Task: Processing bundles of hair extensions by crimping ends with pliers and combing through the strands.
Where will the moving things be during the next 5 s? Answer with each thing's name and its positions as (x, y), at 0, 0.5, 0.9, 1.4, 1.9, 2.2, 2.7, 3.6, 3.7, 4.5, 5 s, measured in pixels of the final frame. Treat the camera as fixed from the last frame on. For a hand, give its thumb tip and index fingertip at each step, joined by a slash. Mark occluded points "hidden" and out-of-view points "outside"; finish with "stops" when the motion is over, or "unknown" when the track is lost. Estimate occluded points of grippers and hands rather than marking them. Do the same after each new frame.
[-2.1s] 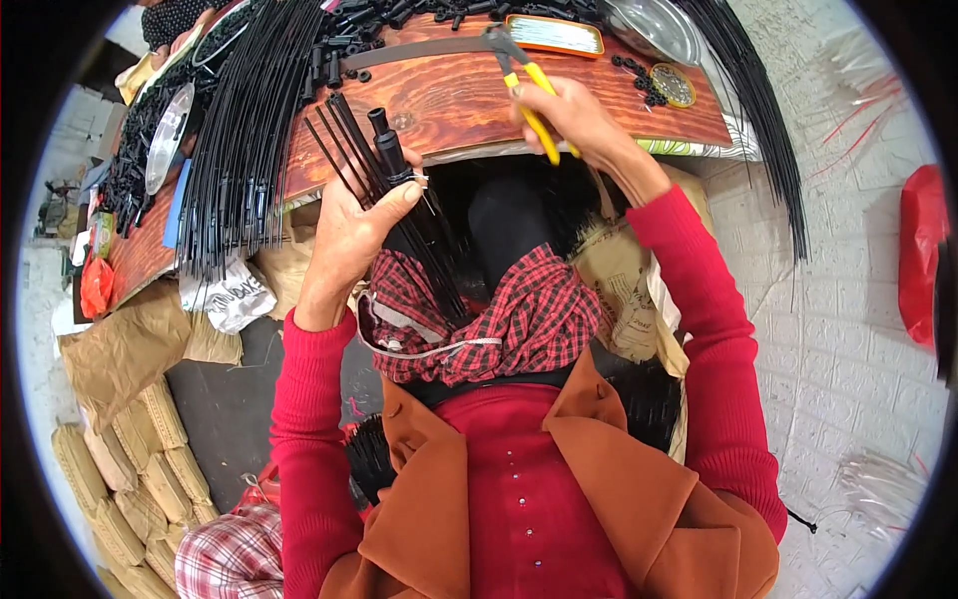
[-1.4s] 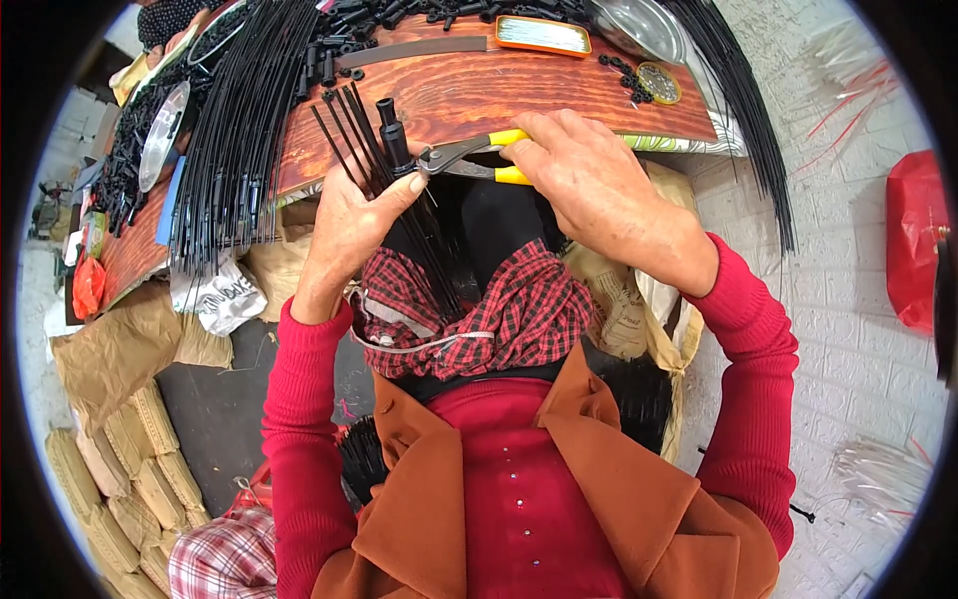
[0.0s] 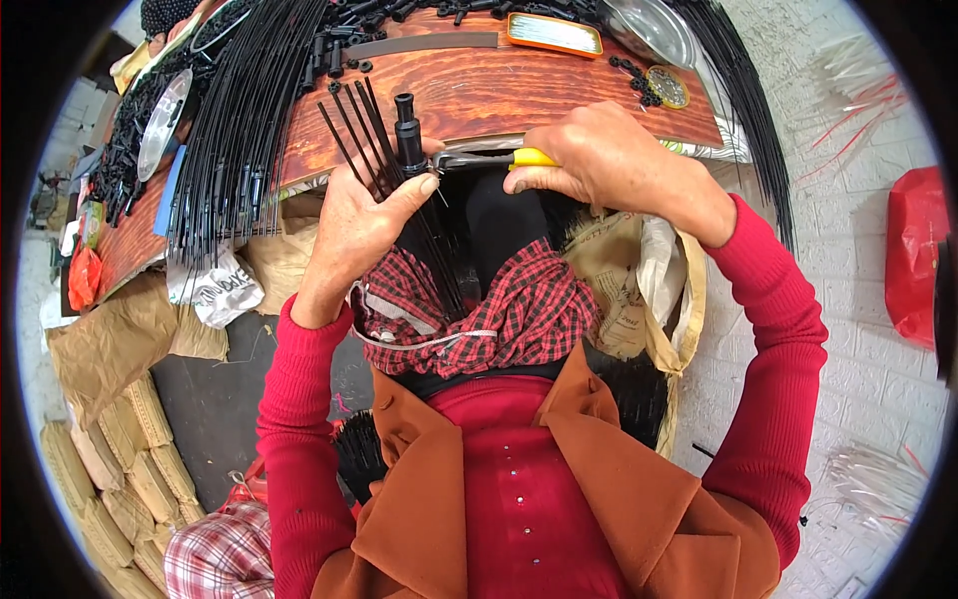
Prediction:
yellow-handled pliers: (509, 159) (491, 212) (462, 222) (461, 217) (471, 199) (473, 204) (462, 193) (442, 192) (431, 183) (386, 156) (415, 204)
bundle of black rods with plastic hub: (410, 190) (386, 224) (360, 220) (359, 224) (366, 218) (375, 215) (364, 219) (337, 214) (332, 215) (352, 214) (325, 220)
left hand: (446, 193)/(444, 165) (424, 236)/(424, 181) (387, 226)/(389, 188) (382, 222)/(383, 175) (395, 222)/(396, 172) (403, 217)/(404, 172) (390, 220)/(393, 177) (355, 213)/(359, 172) (345, 222)/(355, 170) (373, 219)/(366, 167) (348, 225)/(349, 174)
right hand: (527, 197)/(562, 169) (494, 208)/(552, 249) (479, 224)/(533, 269) (499, 200)/(524, 280) (523, 223)/(532, 216) (518, 224)/(524, 236) (515, 239)/(501, 187) (472, 231)/(467, 238) (458, 225)/(450, 228) (383, 233)/(382, 211) (446, 233)/(431, 222)

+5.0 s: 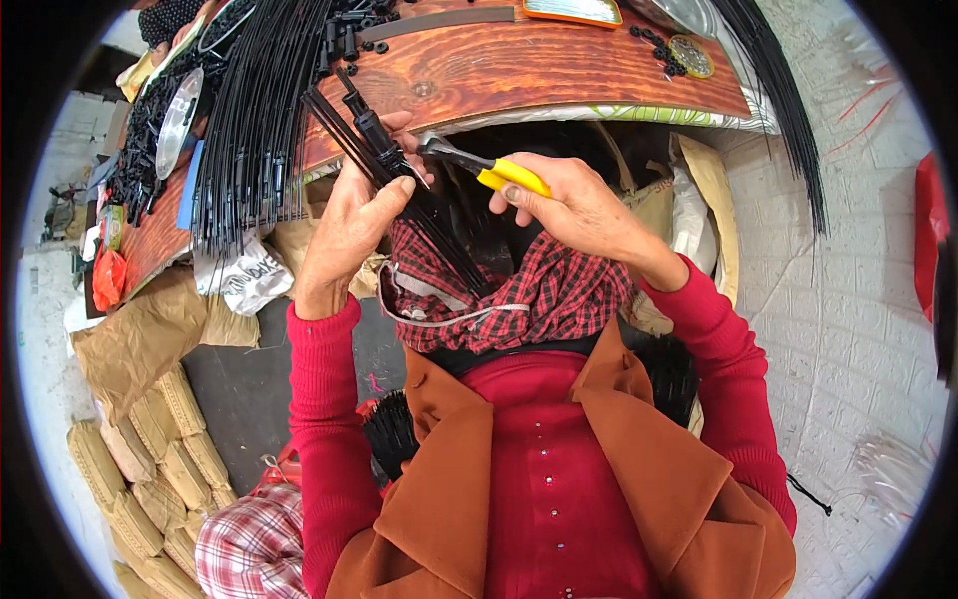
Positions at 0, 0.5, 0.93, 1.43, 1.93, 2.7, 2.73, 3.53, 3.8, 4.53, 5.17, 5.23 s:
yellow-handled pliers: (491, 171) (487, 176) (515, 168) (541, 198) (543, 175) (542, 191) (547, 204) (552, 194) (549, 165) (550, 180) stops
bundle of black rods with plastic hub: (401, 186) (398, 186) (428, 179) (446, 188) (438, 184) (439, 185) (441, 186) (453, 179) (449, 176) stops
left hand: (427, 189)/(422, 141) (418, 192)/(418, 150) (448, 185)/(448, 148) (471, 205)/(474, 161) (468, 194)/(464, 164) (474, 202)/(472, 161) (477, 205)/(477, 162) (488, 205)/(488, 159) (485, 196)/(484, 156) (483, 198)/(478, 159) stops
right hand: (523, 197)/(506, 188) (545, 202)/(504, 172) (562, 192)/(529, 164) (561, 223)/(587, 247) (592, 219)/(590, 165) (586, 211)/(593, 220) (589, 206)/(597, 248) (584, 182)/(587, 250) (580, 215)/(582, 166) (590, 206)/(574, 220) stops

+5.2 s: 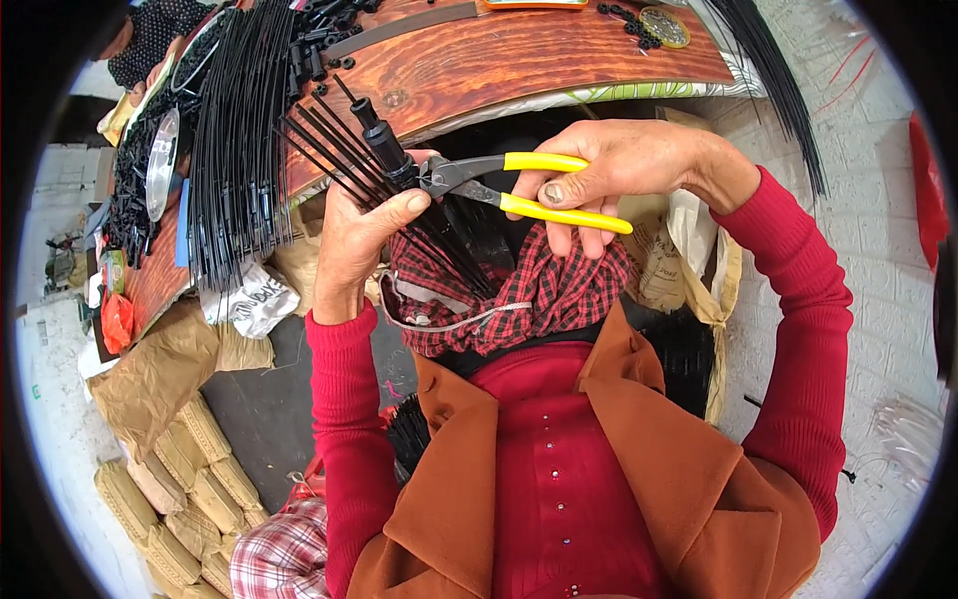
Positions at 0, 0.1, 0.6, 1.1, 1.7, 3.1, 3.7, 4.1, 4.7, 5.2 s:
yellow-handled pliers: (510, 183) (511, 182) (502, 217) (504, 189) (506, 155) (635, 37) (586, 31) (443, 105) (454, 94) (454, 171)
bundle of black rods with plastic hub: (406, 193) (406, 192) (395, 205) (398, 188) (406, 188) (379, 210) (379, 187) (390, 168) (411, 152) (396, 156)
left hand: (441, 211)/(438, 167) (441, 208)/(437, 166) (431, 222)/(429, 176) (415, 197)/(422, 144) (394, 181)/(427, 159) (345, 199)/(381, 184) (356, 175)/(398, 160) (405, 167)/(425, 138) (443, 151)/(450, 127) (439, 156)/(428, 140)
right hand: (553, 206)/(542, 221) (552, 205)/(543, 222) (522, 234)/(546, 273) (531, 211)/(543, 236) (536, 189)/(532, 199) (662, 62)/(662, 58) (578, 63)/(590, 64) (452, 149)/(462, 141) (459, 143)/(461, 140) (488, 158)/(473, 147)

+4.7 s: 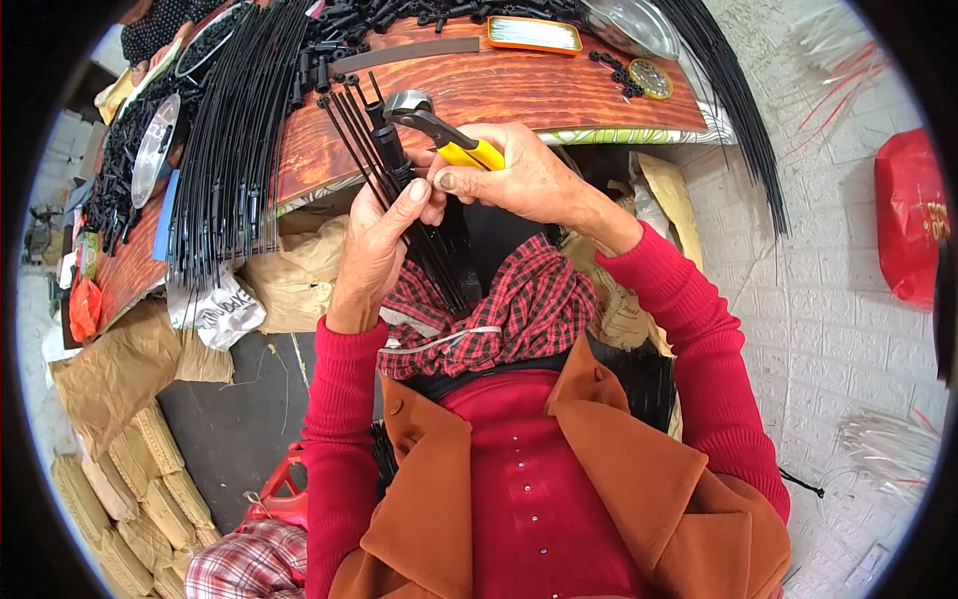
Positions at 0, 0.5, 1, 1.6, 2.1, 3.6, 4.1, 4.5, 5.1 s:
yellow-handled pliers: (451, 139) (443, 214) (449, 183) (452, 133) (452, 133) (434, 207) (477, 179) (499, 194) (502, 192)
bundle of black rods with plastic hub: (404, 192) (389, 194) (384, 201) (395, 192) (400, 192) (394, 194) (394, 195) stops
left hand: (436, 194)/(443, 171) (430, 199)/(420, 181) (436, 203)/(415, 181) (422, 195)/(428, 171) (428, 195)/(432, 184) (422, 190)/(422, 169) (431, 203)/(433, 189) (438, 206)/(439, 183) (447, 209)/(447, 203)
right hand: (451, 188)/(452, 185) (476, 204)/(463, 192) (461, 206)/(461, 182) (438, 177)/(437, 181) (433, 170)/(431, 181) (458, 201)/(455, 189) (480, 211)/(482, 219) (505, 216)/(500, 227) (505, 216)/(513, 234)

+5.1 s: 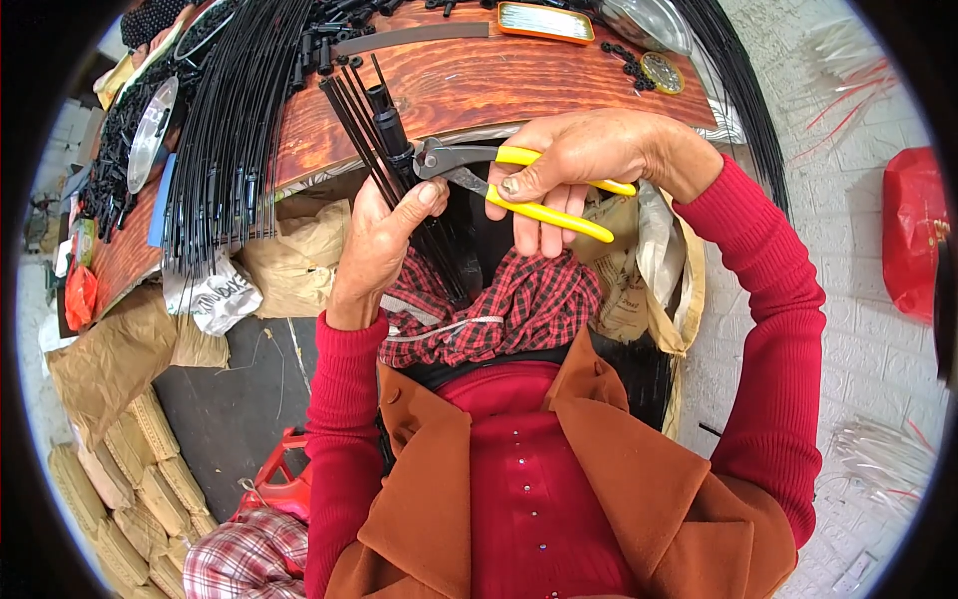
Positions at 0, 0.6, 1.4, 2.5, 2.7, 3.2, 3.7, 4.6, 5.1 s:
yellow-handled pliers: (506, 180) (481, 199) (454, 231) (501, 191) (498, 191) (498, 191) (492, 196) (459, 153) (452, 136)
bundle of black rods with plastic hub: (403, 181) (394, 187) (385, 188) (401, 184) stops
left hand: (448, 195)/(449, 189) (433, 202)/(429, 177) (425, 206)/(425, 169) (446, 204)/(447, 179) (450, 198)/(445, 189) (448, 196)/(444, 193) (442, 205)/(440, 189) (431, 193)/(432, 169) (426, 189)/(436, 170)
right hand: (508, 204)/(515, 222) (481, 216)/(495, 242) (465, 222)/(449, 268) (501, 207)/(500, 226) (502, 210)/(503, 227) (501, 212)/(503, 238) (489, 214)/(504, 242) (461, 192)/(463, 182) (445, 182)/(448, 175)

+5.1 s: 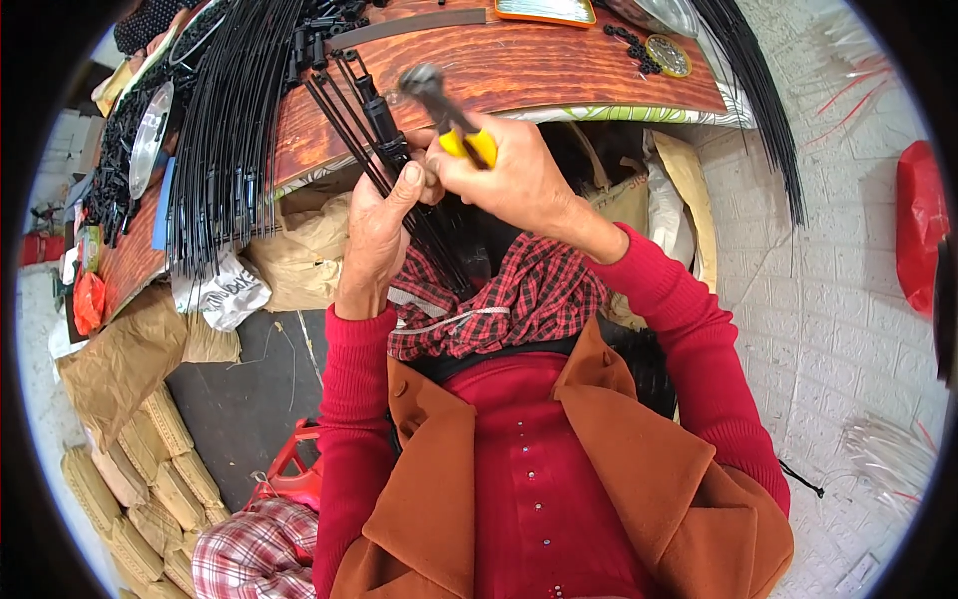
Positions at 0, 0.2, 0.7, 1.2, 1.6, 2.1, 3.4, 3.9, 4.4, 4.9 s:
yellow-handled pliers: (454, 123) (465, 115) (464, 114) (462, 113) (452, 112) (501, 154) (507, 147) (512, 139) (513, 139) (501, 140)
bundle of black rods with plastic hub: (398, 175) (401, 174) (405, 171) (403, 172) (401, 172) (402, 170) (412, 161) (418, 159) stops
left hand: (429, 178)/(440, 158) (425, 173)/(441, 160) (434, 173)/(444, 162) (439, 174)/(447, 163) (433, 170)/(445, 165) (408, 163)/(435, 131) (426, 154)/(434, 163) (433, 151)/(442, 144) (434, 150)/(440, 139) (432, 143)/(439, 137)
right hand: (448, 170)/(452, 163) (446, 149)/(451, 166) (441, 147)/(444, 165) (439, 147)/(441, 163) (432, 148)/(443, 162) (496, 181)/(531, 205) (494, 166)/(516, 187) (504, 159)/(528, 180) (501, 160)/(532, 180) (484, 158)/(525, 179)

